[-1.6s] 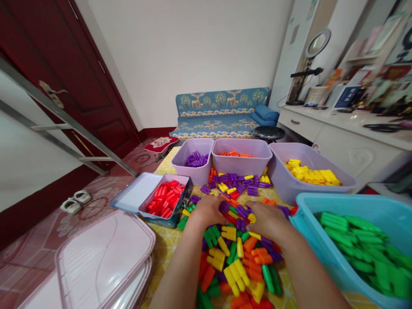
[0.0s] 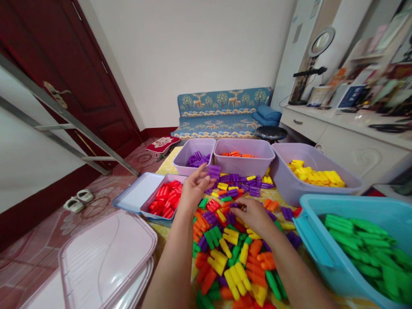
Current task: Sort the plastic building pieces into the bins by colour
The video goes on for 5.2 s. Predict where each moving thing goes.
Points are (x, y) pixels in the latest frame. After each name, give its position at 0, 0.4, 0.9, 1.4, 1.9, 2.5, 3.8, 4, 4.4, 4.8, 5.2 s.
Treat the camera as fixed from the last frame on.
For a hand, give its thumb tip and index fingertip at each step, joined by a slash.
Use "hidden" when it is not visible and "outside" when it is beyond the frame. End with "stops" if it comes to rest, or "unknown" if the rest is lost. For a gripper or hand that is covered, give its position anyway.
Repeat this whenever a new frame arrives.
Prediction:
pile of mixed-colour building pieces: (236, 240) (236, 240) (236, 240) (242, 231) (237, 241) (235, 212) (239, 221) stops
left hand: (213, 178)/(205, 165) (219, 180)/(214, 167) (222, 205)/(222, 196) (219, 192)/(219, 185) outside/(207, 265) (211, 239)/(206, 212) (237, 210)/(234, 195) (233, 208)/(231, 196) (232, 205)/(232, 199) (238, 211)/(235, 195) (225, 201)/(227, 199)
right hand: (232, 209)/(232, 209) (233, 209)/(231, 207) (239, 214)/(238, 206) (216, 239)/(210, 235) outside/(283, 270) (254, 239)/(255, 213) (243, 209)/(246, 192) (243, 210)/(243, 194) (245, 213)/(246, 197) (248, 216)/(246, 209) (247, 223)/(244, 219)

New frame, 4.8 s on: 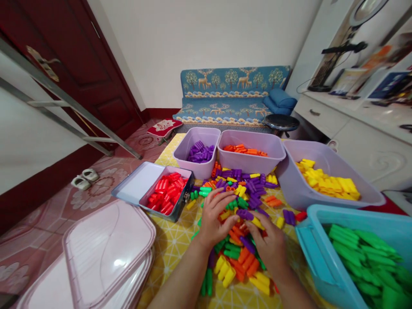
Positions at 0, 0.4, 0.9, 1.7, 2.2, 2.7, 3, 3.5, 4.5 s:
green building piece: hidden hidden (233, 211) (341, 214) hidden hidden hidden hidden hidden
yellow building piece: hidden hidden hidden hidden hidden (232, 214) (240, 205) (234, 210) (237, 215)
left hand: (239, 216)/(237, 199) (226, 204)/(229, 201) (222, 205)/(230, 194) (228, 208)/(236, 204) (229, 208)/(236, 205) (227, 205)/(235, 201) (237, 213)/(237, 201) (221, 203)/(227, 204) (223, 203)/(229, 203)
right hand: (249, 221)/(247, 213) (247, 229)/(244, 223) (236, 217)/(232, 200) (336, 225)/(328, 217) (250, 214)/(248, 205) (235, 218)/(230, 205) (242, 210)/(243, 198) (243, 212)/(241, 205) (241, 213)/(238, 207)

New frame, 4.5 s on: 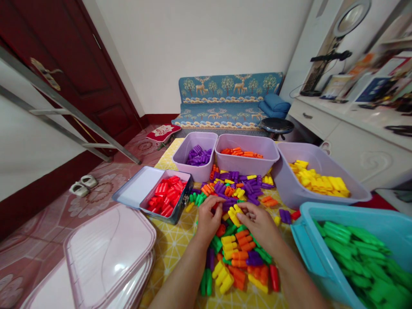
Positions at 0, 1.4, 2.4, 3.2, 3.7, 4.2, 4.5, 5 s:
purple building piece: hidden (225, 207) (205, 199) hidden hidden hidden hidden hidden
purple building piece: hidden hidden hidden (238, 206) (233, 202) (211, 194) (201, 158) hidden
left hand: (221, 204)/(227, 203) (222, 213)/(228, 197) (210, 194)/(214, 186) (229, 200)/(232, 195) (233, 207)/(236, 198) (217, 190)/(216, 178) (202, 164)/(196, 156) (211, 183)/(210, 176)
right hand: (238, 213)/(235, 207) (233, 213)/(230, 192) (231, 216)/(226, 206) (239, 205)/(240, 196) (241, 204)/(241, 201) (240, 204)/(238, 201) stops

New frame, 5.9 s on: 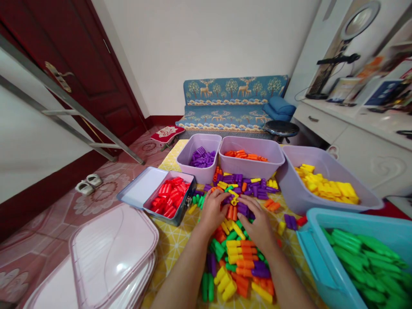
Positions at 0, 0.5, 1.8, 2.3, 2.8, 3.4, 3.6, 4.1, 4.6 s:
left hand: (227, 204)/(232, 195) (220, 193)/(220, 189) (231, 202)/(230, 191) (228, 202)/(228, 194) (227, 201)/(223, 187) (225, 197)/(224, 187) (227, 197)/(226, 190) (227, 197)/(226, 190) (232, 202)/(227, 188)
right hand: (242, 212)/(238, 200) (236, 215)/(232, 204) (245, 209)/(240, 204) (256, 186)/(265, 178) (235, 180)/(236, 176) (245, 179)/(241, 190) (256, 185)/(261, 182) (244, 183)/(246, 178) (239, 195)/(235, 187)

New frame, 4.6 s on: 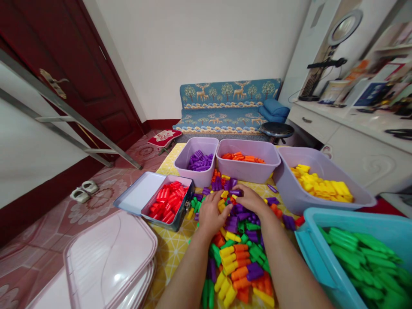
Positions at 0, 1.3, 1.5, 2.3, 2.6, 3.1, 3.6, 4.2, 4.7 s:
purple building piece: hidden (208, 197) (204, 184) hidden hidden hidden hidden hidden hidden
red building piece: hidden hidden hidden hidden hidden hidden (232, 224) (236, 215) (232, 212)
left hand: (231, 205)/(225, 191) (214, 193)/(211, 181) (206, 183)/(203, 174) (224, 200)/(226, 187) (222, 216)/(231, 204) (227, 215)/(229, 201) (220, 227)/(233, 208) (236, 222)/(236, 211) (232, 216)/(233, 210)
right hand: (238, 198)/(233, 189) (234, 216)/(231, 209) (234, 216)/(231, 209) (234, 216)/(232, 210) (235, 218)/(231, 213) (235, 225)/(230, 211) (238, 229)/(230, 214) (238, 217)/(240, 217) (241, 214)/(240, 212)

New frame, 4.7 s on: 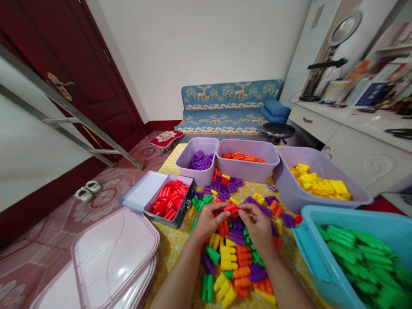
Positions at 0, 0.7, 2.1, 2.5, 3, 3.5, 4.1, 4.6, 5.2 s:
purple building piece: hidden hidden (234, 220) (231, 209) (221, 199) (199, 162) hidden hidden hidden
purple building piece: hidden hidden hidden hidden (244, 210) (244, 210) (238, 208) (223, 195) (202, 161)
left hand: (232, 213)/(233, 207) (225, 206)/(226, 202) (230, 212)/(231, 211) (233, 216)/(230, 203) (220, 203)/(215, 192) (198, 169)/(189, 162) (239, 216)/(237, 205) (224, 197)/(221, 190) (208, 174)/(200, 163)
right hand: (240, 211)/(239, 210) (238, 212)/(236, 208) (235, 228)/(231, 212) (235, 213)/(235, 204) (239, 211)/(239, 206) (237, 212)/(237, 208) (241, 209)/(243, 206) (242, 209)/(240, 207) (241, 209)/(238, 209)

